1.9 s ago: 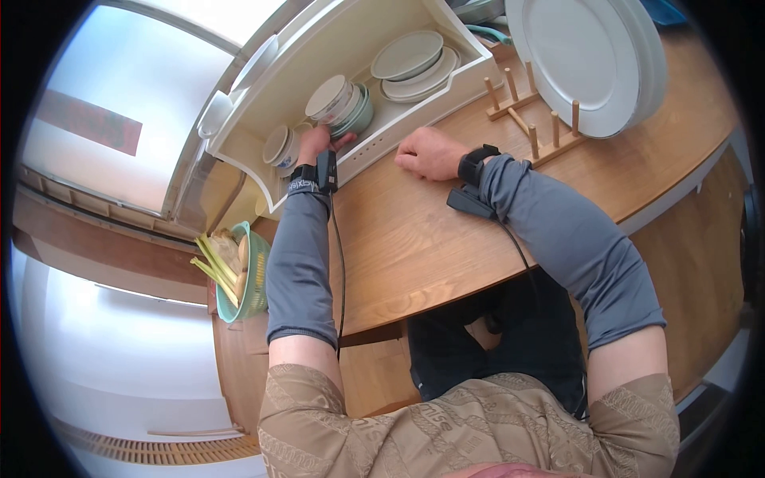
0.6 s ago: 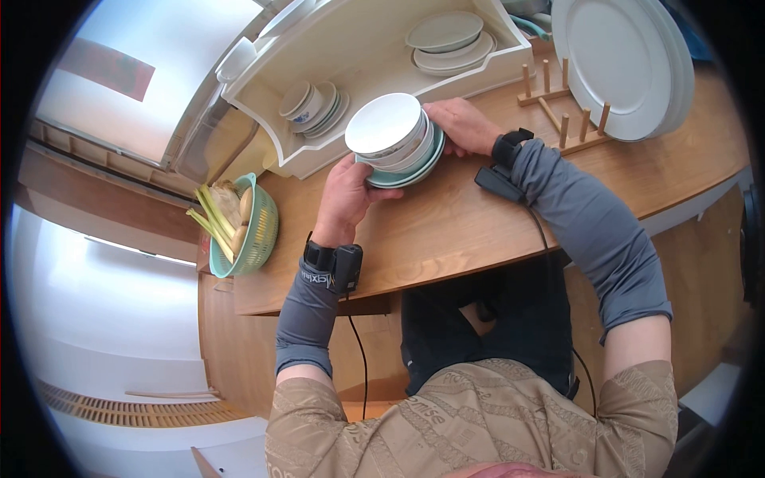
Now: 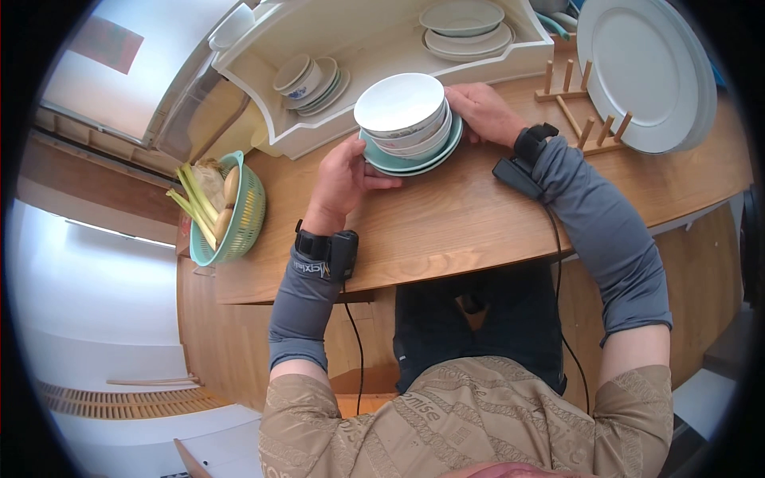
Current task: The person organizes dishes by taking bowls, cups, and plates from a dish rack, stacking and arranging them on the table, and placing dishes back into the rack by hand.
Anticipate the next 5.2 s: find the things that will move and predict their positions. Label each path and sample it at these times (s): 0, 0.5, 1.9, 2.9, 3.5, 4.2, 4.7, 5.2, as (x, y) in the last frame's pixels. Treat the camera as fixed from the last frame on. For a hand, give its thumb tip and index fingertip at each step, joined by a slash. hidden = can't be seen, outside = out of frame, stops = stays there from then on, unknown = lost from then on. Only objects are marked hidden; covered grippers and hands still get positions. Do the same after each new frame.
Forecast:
white bowl with blue-grey floral band: (399, 104) (401, 105) (397, 103) (396, 105) (396, 104) (347, 88) (388, 102) (394, 103)
pale blue bowl: (405, 129) (406, 131) (402, 125) (401, 126) (400, 128) (365, 103) (386, 129) (388, 126)
left hand: (361, 137)/(385, 131) (383, 142)/(365, 100) (396, 148)/(378, 131) (401, 147)/(376, 129) (404, 143)/(375, 132) (359, 129)/(335, 118) (395, 145)/(368, 130) (397, 144)/(372, 131)

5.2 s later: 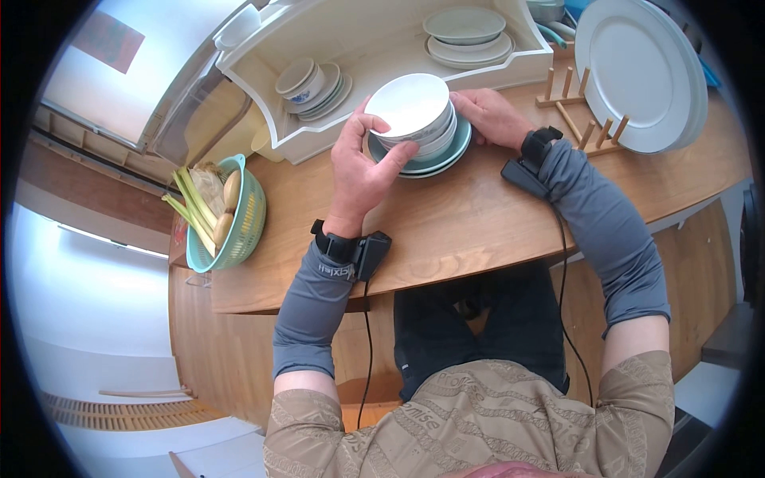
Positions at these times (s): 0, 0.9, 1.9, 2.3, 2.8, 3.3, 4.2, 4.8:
white bowl with blue-grey floral band: (408, 105) (374, 93) (406, 108) (406, 107) (368, 89) (367, 92) (391, 102) (403, 105)
pale blue bowl: (415, 130) (415, 130) (415, 130) (410, 131) (386, 104) (373, 110) (388, 126) (402, 129)
left hand: (410, 146)/(385, 132) (374, 127)/(355, 118) (407, 148)/(386, 128) (410, 149)/(385, 131) (377, 130)/(354, 117) (375, 132)/(351, 120) (394, 139)/(373, 126) (414, 155)/(361, 96)
right hand: (449, 93)/(447, 117) (449, 93)/(448, 117) (450, 94)/(447, 117) (449, 93)/(446, 117) (449, 94)/(445, 114) (438, 126)/(428, 85) (434, 141)/(433, 77) (438, 148)/(428, 72)

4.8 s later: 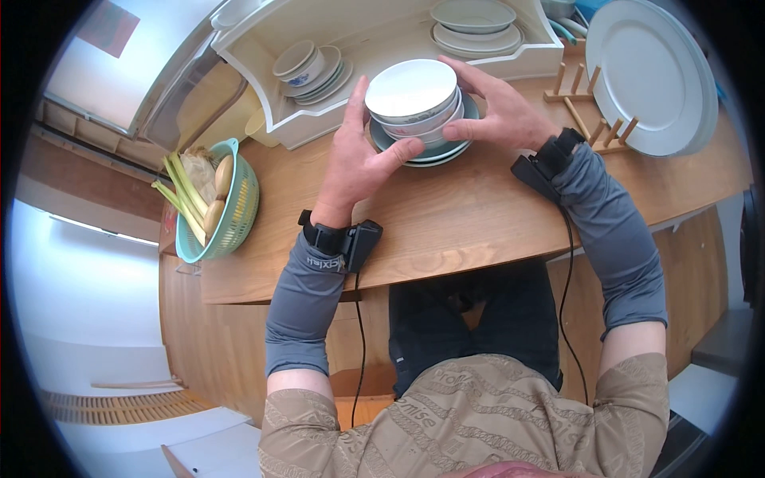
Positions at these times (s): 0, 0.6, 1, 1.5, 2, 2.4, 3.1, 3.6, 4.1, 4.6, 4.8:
stack of two teal bowls: (428, 143) (428, 143) (428, 143) (428, 143) (428, 143) (428, 143) (428, 143) (426, 133) (428, 132) (448, 126) (446, 124)
white bowl with blue-grey floral band: (411, 90) (410, 79) (411, 70) (402, 75) (403, 72) (395, 71) (301, 99) (317, 119) (331, 124) stops
pale blue bowl: (417, 112) (415, 106) (418, 101) (421, 97) (424, 92) (416, 90) (321, 103) (332, 127) (345, 132) stops
white bowl with orange pattern: (423, 127) (419, 125) (418, 114) (426, 109) (428, 106) (423, 104) (337, 109) (344, 137) (355, 143) stops
white bowl with small flower sprigs: hidden hidden (431, 136) (431, 136) (431, 136) (431, 136) (431, 136) (425, 114) (426, 114) (446, 108) (446, 108)
left hand: (421, 142)/(365, 79) (416, 130)/(362, 71) (414, 126)/(355, 57) (414, 136)/(394, 104) (418, 133)/(391, 98) (419, 134)/(389, 99) (333, 140)/(307, 124) (341, 162)/(313, 145) (351, 167)/(328, 149) stops
right hand: (447, 136)/(438, 58) (443, 132)/(440, 52) (446, 121)/(448, 36) (444, 130)/(446, 39) (442, 123)/(447, 35) (437, 122)/(440, 37) (453, 75)/(450, 70) (451, 87)/(451, 96) (464, 87)/(460, 108) (477, 76)/(478, 100) (470, 70)/(475, 95)

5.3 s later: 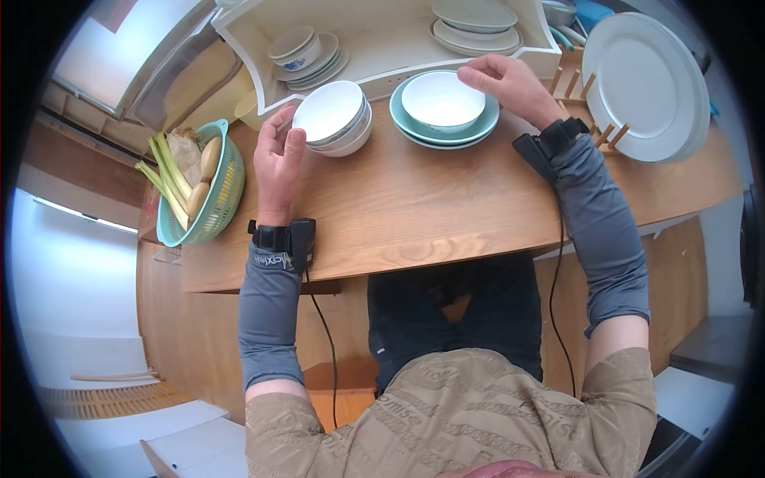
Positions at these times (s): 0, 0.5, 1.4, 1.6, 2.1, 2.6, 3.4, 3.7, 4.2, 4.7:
stack of two teal bowls: (445, 117) (445, 117) (445, 117) (445, 117) (445, 117) (445, 117) (447, 110) (450, 107) (413, 14) (381, 33)
white bowl with small flower sprigs: (442, 100) (450, 98) (344, 58) (318, 88) (325, 105) stops
left hand: (301, 128)/(291, 107) (284, 120)/(287, 112) (272, 117)/(286, 114) (268, 117)/(282, 115) (269, 117)/(284, 113) (273, 117)/(289, 115) (267, 120)/(287, 119) (266, 119)/(287, 120) (271, 117)/(291, 118) (274, 116)/(295, 117)
right hand: (461, 76)/(467, 75) (466, 78)/(469, 65) (364, 34)/(376, 32) (337, 59)/(343, 58) (336, 81)/(351, 71) (458, 66)/(478, 67) (474, 94)/(476, 105) (483, 97)/(479, 104) (448, 15)/(447, 25) (412, 27)/(407, 35)

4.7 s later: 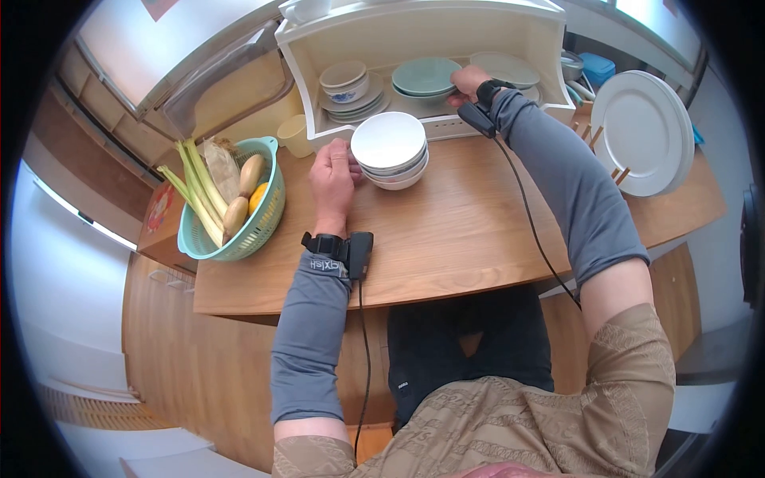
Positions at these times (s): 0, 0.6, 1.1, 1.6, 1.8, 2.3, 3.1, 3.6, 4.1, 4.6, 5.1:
white bowl with blue-grey floral band: (391, 159) (391, 159) (391, 159) (426, 163) (441, 166) (465, 158) (467, 159) (471, 152) stops
pale blue bowl: (394, 170) (394, 170) (394, 170) (423, 174) (436, 177) (461, 169) (466, 170) stops
white bowl with orange pattern: (398, 180) (398, 180) (398, 180) (425, 186) (439, 189) (463, 181) (469, 182) stops
white bowl with small flower sprigs: (387, 140) (387, 140) (387, 140) (424, 145) (438, 148) (463, 140) (466, 140) (472, 141) stops
left hand: (337, 141)/(353, 146) (340, 140)/(354, 148) (340, 139)/(366, 151) (389, 148)/(408, 158) (405, 151)/(425, 157) (439, 126)/(442, 140) (450, 143)/(452, 147) (471, 177)/(457, 134) (471, 175)/(463, 161) (469, 176)/(458, 162) (469, 171)/(455, 157)
right hand: (454, 78)/(448, 84) (444, 81)/(450, 88) (475, 103)/(476, 110) (476, 151)/(468, 167) (484, 145)/(471, 165) (501, 128)/(485, 147) (513, 116)/(490, 137) (516, 115)/(491, 137) (514, 118)/(490, 140) stops

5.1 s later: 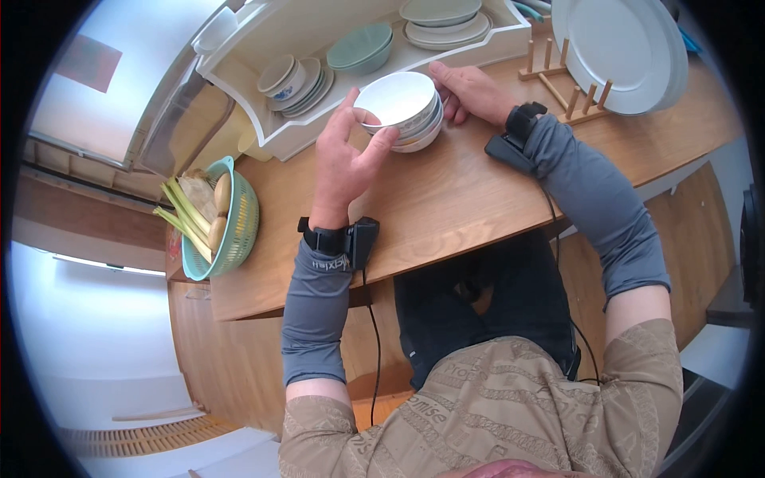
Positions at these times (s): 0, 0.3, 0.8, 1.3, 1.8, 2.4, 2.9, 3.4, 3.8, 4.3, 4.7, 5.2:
white bowl with blue-grey floral band: (400, 122) (400, 122) (400, 122) (400, 122) (400, 122) (400, 122) (400, 122) (400, 122) (397, 103) (397, 102) (396, 103) (372, 84)
white bowl with small flower sprigs: (394, 102) (395, 99) (352, 47) (349, 41) (358, 42) stops
left hand: (394, 135)/(376, 124) (393, 129)/(378, 126) (339, 56)/(332, 62) (347, 34)/(335, 45) (364, 51)/(347, 58) (334, 66)/(340, 70) (343, 112)/(356, 112) (358, 117)/(353, 96) (396, 146)/(380, 118) (397, 145)/(378, 131) (395, 140)/(381, 128) (373, 120)/(360, 112)
right hand: (432, 62)/(428, 94) (433, 63)/(433, 97) (431, 68)/(435, 101) (427, 77)/(435, 103) (427, 77)/(435, 105) (427, 80)/(434, 104) (436, 57)/(437, 63) (435, 61)/(434, 73) (434, 61)/(429, 81) (431, 71)/(430, 89) stops

